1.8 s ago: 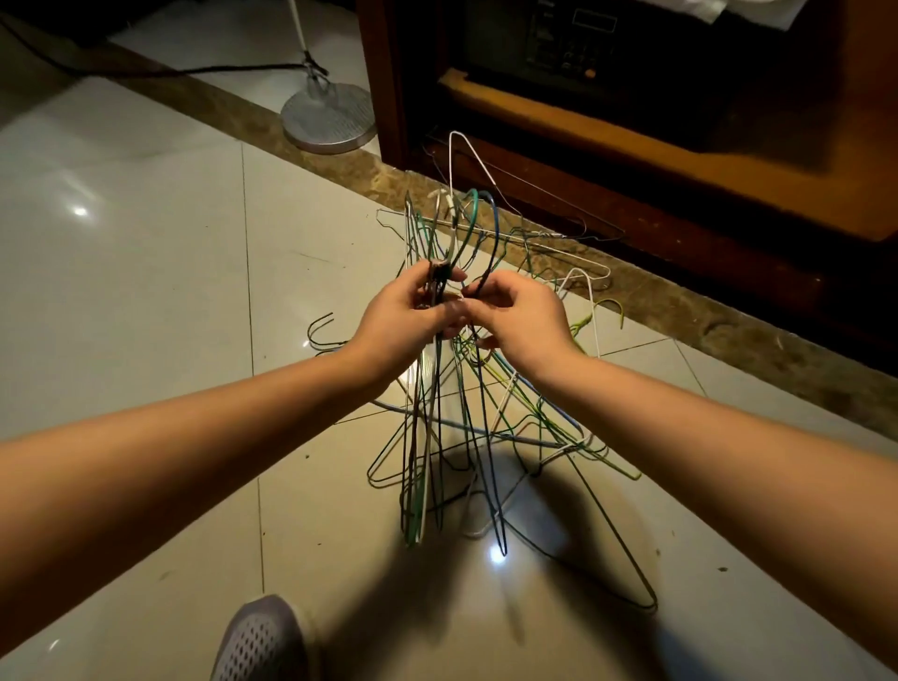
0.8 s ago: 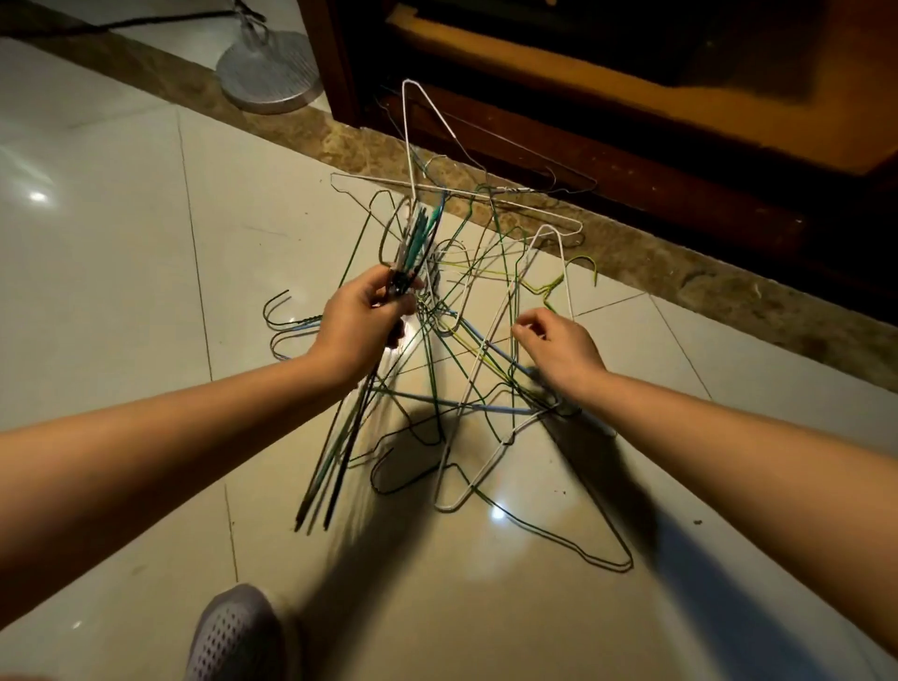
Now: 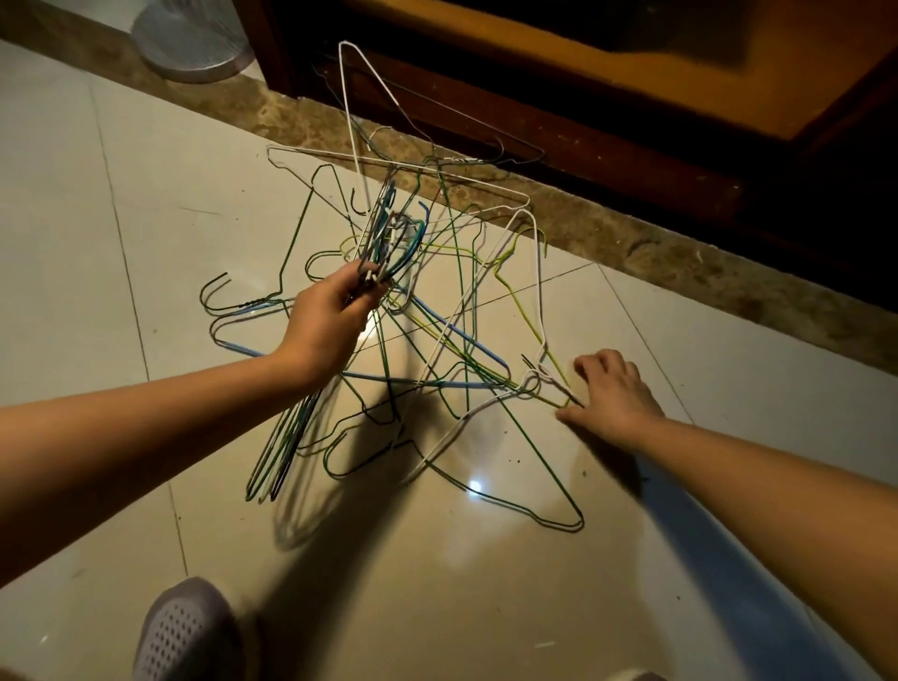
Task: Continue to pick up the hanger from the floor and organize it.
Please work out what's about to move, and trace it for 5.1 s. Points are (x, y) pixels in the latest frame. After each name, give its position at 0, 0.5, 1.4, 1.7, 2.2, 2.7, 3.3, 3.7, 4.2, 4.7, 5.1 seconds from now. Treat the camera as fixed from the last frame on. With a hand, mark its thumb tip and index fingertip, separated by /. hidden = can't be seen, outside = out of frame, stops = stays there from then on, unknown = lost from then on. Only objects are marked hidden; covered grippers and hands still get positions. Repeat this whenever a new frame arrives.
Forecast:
bundle of wire hangers: (334, 344) (346, 362) (318, 344) (346, 333) (293, 337) (279, 363) (294, 374) (280, 349) (247, 348) (231, 332) (221, 334)
white wire hanger: (491, 344) (489, 323) (541, 269) (453, 307) (243, 345) hidden hidden hidden hidden hidden hidden
dark green wire hanger: hidden hidden hidden hidden hidden hidden hidden hidden (383, 316) (336, 273) (231, 321)
left hand: (381, 282)/(395, 275) (393, 277)/(408, 266) (346, 240)/(364, 239) (362, 243)/(373, 226) (333, 255)/(314, 223) (308, 283)/(312, 258) (324, 293)/(335, 269) (296, 268)/(305, 241) (265, 256)/(271, 233) (236, 236)/(235, 217) (237, 256)/(220, 222)
right hand: (555, 405)/(576, 359) (569, 321)/(585, 300) (604, 117)/(602, 128) (454, 136)/(467, 146) (288, 153)/(294, 162) (403, 276)/(406, 275) (465, 408)/(489, 382) (492, 317)/(528, 281) (428, 216)/(415, 211) (307, 120)/(301, 147) (181, 176)/(204, 211)

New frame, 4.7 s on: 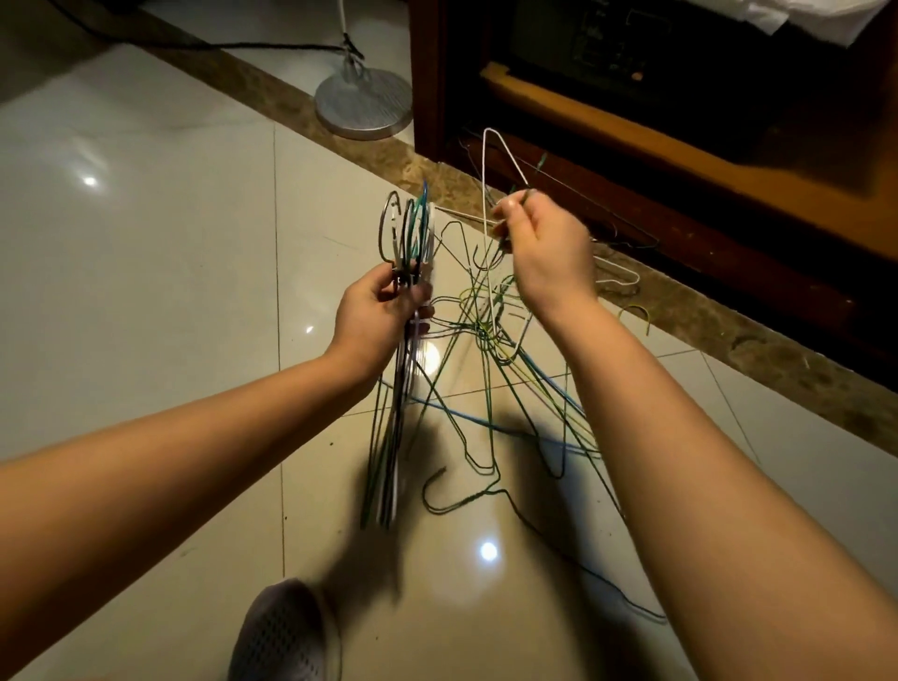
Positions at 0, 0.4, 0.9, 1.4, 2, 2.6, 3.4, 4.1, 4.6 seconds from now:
bundle of wire hangers: (401, 358) (391, 358) (401, 364) (400, 366) (390, 364) (416, 368) (431, 371) (449, 365) (414, 350)
dark green wire hanger: (494, 323) (410, 349) (416, 363) (414, 366) (416, 363) hidden hidden hidden hidden
lime green wire hanger: (582, 368) (582, 368) (582, 368) (582, 368) (582, 368) (582, 368) (603, 357) (661, 306) (669, 252)
left hand: (426, 279)/(429, 264) (419, 295)/(414, 266) (424, 296)/(414, 268) (421, 294)/(420, 272) (412, 290)/(413, 270) (442, 310)/(451, 286) (450, 314)/(455, 299) (470, 296)/(473, 278) (424, 265)/(426, 247)
right hand: (509, 198)/(491, 216) (410, 228)/(409, 256) (411, 238)/(398, 242) (431, 270)/(421, 250) (423, 275)/(407, 250) (522, 312)/(522, 296) (667, 357)/(658, 359) (737, 317)/(727, 314) (756, 253)/(742, 251)

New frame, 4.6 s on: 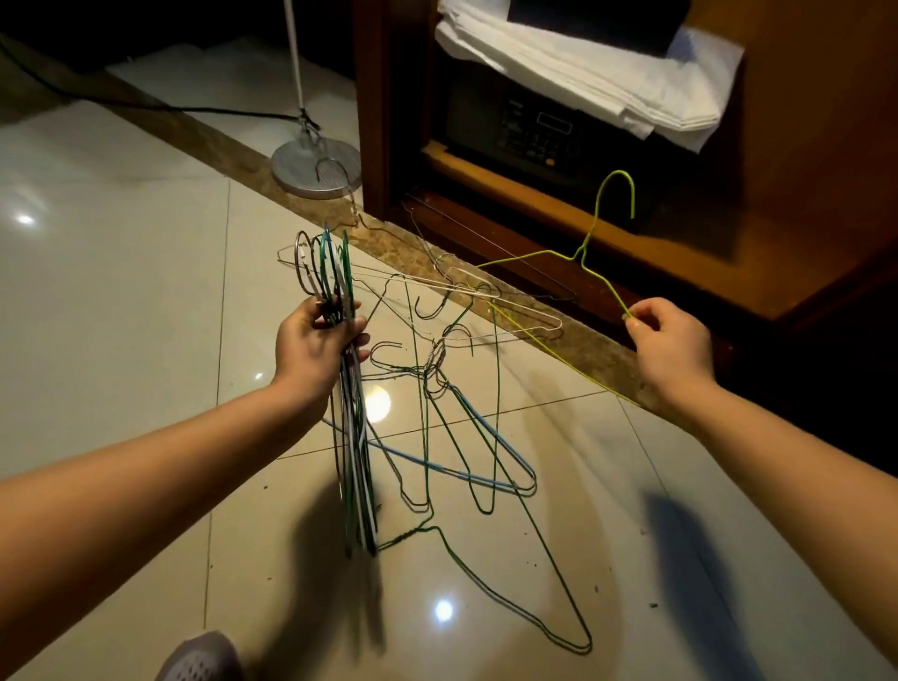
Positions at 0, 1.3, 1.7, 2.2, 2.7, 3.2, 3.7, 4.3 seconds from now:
bundle of wire hangers: (347, 390) (394, 351) (416, 374) (421, 388) (415, 398) (374, 402) (377, 403) (353, 375)
lime green wire hanger: (572, 306) (582, 314) (525, 314) (448, 325) (459, 321) (531, 339) (563, 298) (549, 270)
left hand: (357, 315)/(358, 300) (426, 279)/(428, 260) (452, 306)/(445, 284) (447, 295)/(449, 276) (465, 337)/(466, 315) (425, 345)/(437, 331) (423, 334)/(429, 315) (397, 314)/(407, 290)
right hand: (633, 308)/(625, 306) (574, 311)/(611, 257) (512, 306)/(551, 258) (442, 323)/(442, 270) (488, 266)/(476, 243) (495, 302)/(489, 299) (508, 259)/(501, 258) (495, 251)/(479, 253)

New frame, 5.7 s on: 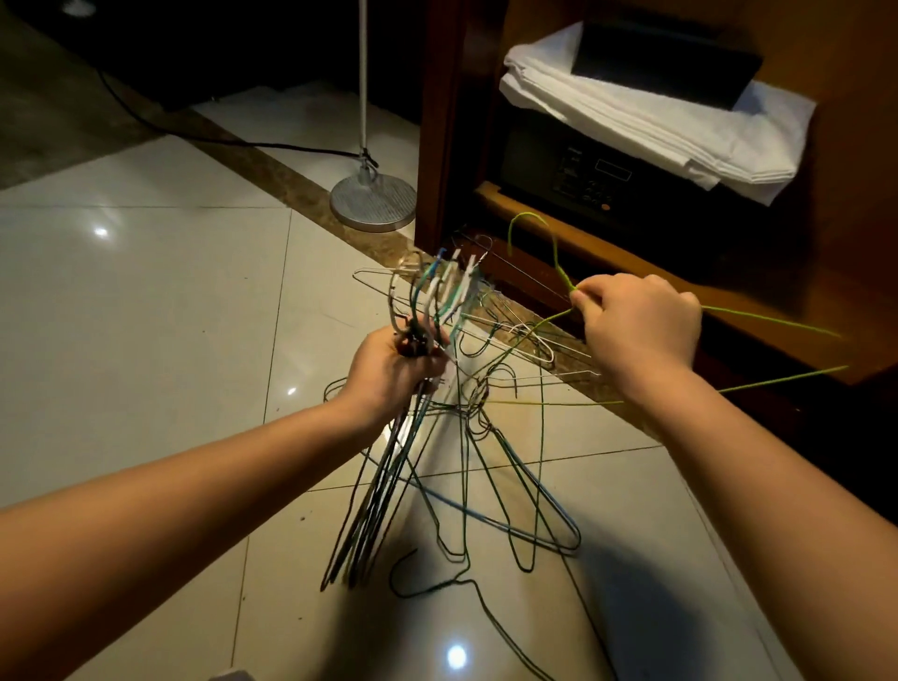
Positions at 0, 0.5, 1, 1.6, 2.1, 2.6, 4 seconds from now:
bundle of wire hangers: (403, 414) (403, 419) (400, 435) (298, 440) (237, 449) (249, 454) (307, 403)
lime green wire hanger: (617, 354) (516, 384) (421, 428) (322, 419) (260, 434) (265, 448) hidden
black wire hanger: hidden hidden hidden (424, 419) (416, 415) (411, 394) (324, 400)
light blue wire hanger: (470, 470) (470, 470) (470, 470) (470, 470) (470, 470) (470, 470) (454, 451)
left hand: (443, 352)/(453, 339) (417, 344)/(419, 325) (425, 370)/(420, 338) (332, 376)/(335, 354) (259, 384)/(260, 375) (261, 385)/(260, 376) (298, 355)/(291, 340)
right hand: (580, 276)/(575, 276) (518, 308)/(517, 324) (426, 360)/(415, 356) (452, 414)/(451, 407) (406, 460)/(408, 457) (398, 416)/(390, 409) (355, 408)/(356, 409)

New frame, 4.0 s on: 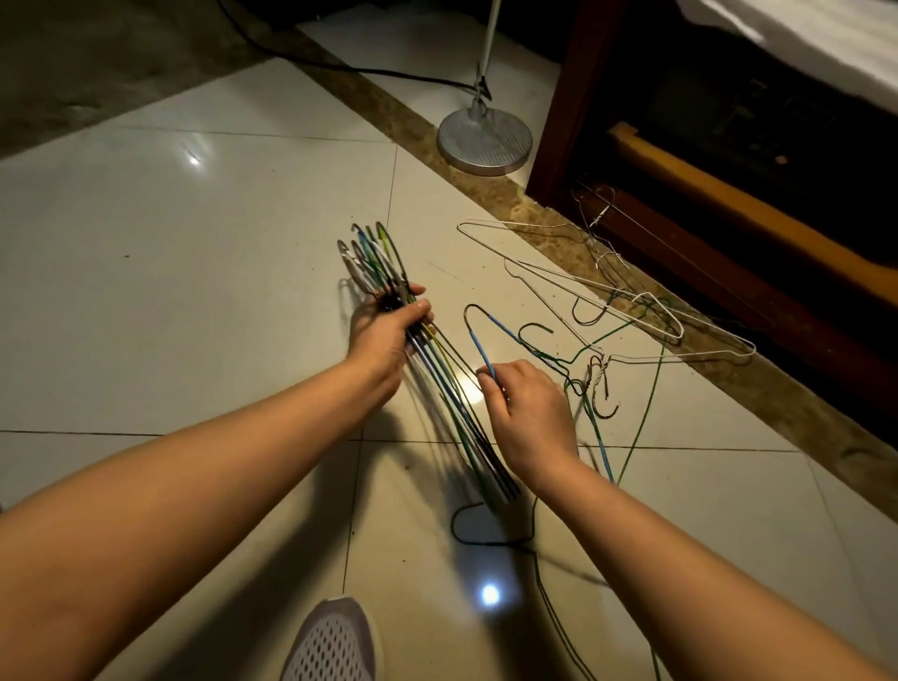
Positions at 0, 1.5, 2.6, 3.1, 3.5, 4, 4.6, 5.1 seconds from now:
bundle of wire hangers: (432, 358) (496, 416) (516, 419) (562, 456) (677, 455) (575, 479) (463, 499) (453, 488)
light blue wire hanger: (554, 421) (692, 463) (674, 437) (696, 449) (664, 464) (580, 485) (471, 476) hidden
dark green wire hanger: (582, 541) (582, 541) (582, 541) (582, 541) (582, 541) (582, 541) (610, 550) (601, 500)
left hand: (426, 306)/(422, 290) (533, 374)/(546, 370) (547, 369)/(561, 364) (598, 379)/(609, 367) (705, 366)/(695, 342) (595, 404)/(581, 368) (489, 434)/(489, 422) (471, 417)/(467, 405)
right hand: (483, 370)/(478, 371) (662, 499)/(677, 503) (693, 470)/(684, 463) (742, 471)/(735, 470) (721, 475)/(725, 478) (609, 478)/(601, 475) (556, 575)/(563, 559) (588, 506)/(578, 512)

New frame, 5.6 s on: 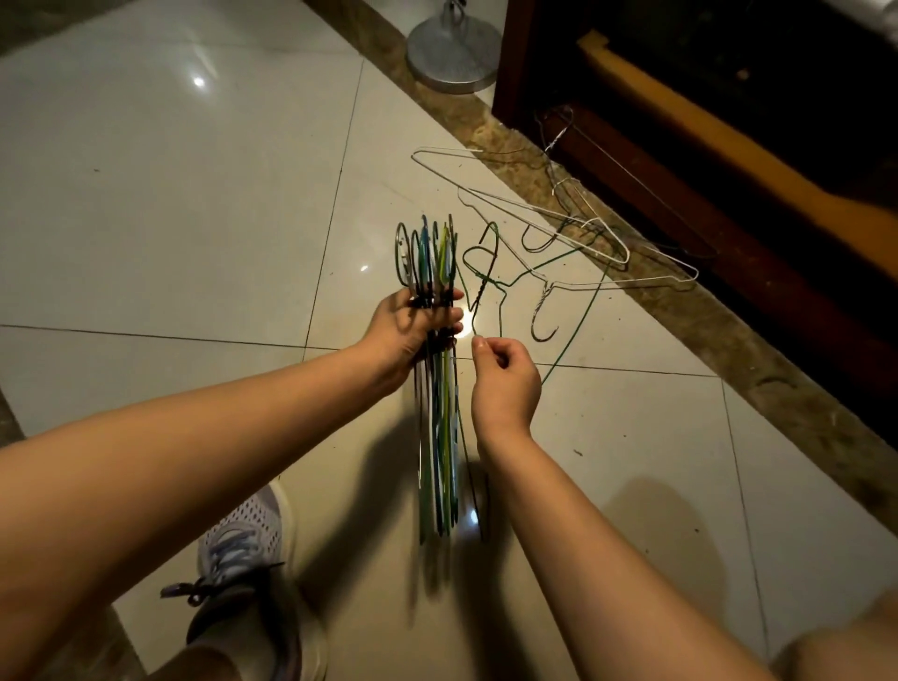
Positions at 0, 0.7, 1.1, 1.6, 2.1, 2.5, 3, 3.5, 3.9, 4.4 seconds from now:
bundle of wire hangers: (435, 372) (432, 359) (418, 348) (418, 346) (449, 320) (495, 307) (462, 313) (465, 309) (470, 289) (424, 273)
dark green wire hanger: (480, 379) (452, 375) (436, 355) (438, 355) (474, 329) hidden hidden hidden hidden hidden
green wire hanger: (544, 306) (544, 306) (545, 298) (547, 311) (556, 314) (526, 309) (528, 337) (509, 320) (494, 291) (444, 296)
left hand: (459, 310)/(460, 294) (458, 305)/(463, 287) (433, 304)/(442, 289) (437, 293)/(441, 279) (470, 256)/(471, 243) (525, 257)/(526, 243) (493, 259)/(494, 247) (504, 243)/(505, 231) (505, 226)/(510, 211) (454, 226)/(455, 204)
right hand: (481, 335)/(476, 341) (495, 358)/(499, 354) (510, 375)/(509, 371) (526, 387)/(522, 381) (556, 390)/(549, 388) (511, 378)/(501, 378) (508, 404)/(497, 398) (491, 375)/(475, 376) (480, 351)/(469, 352) (456, 318)/(448, 316)

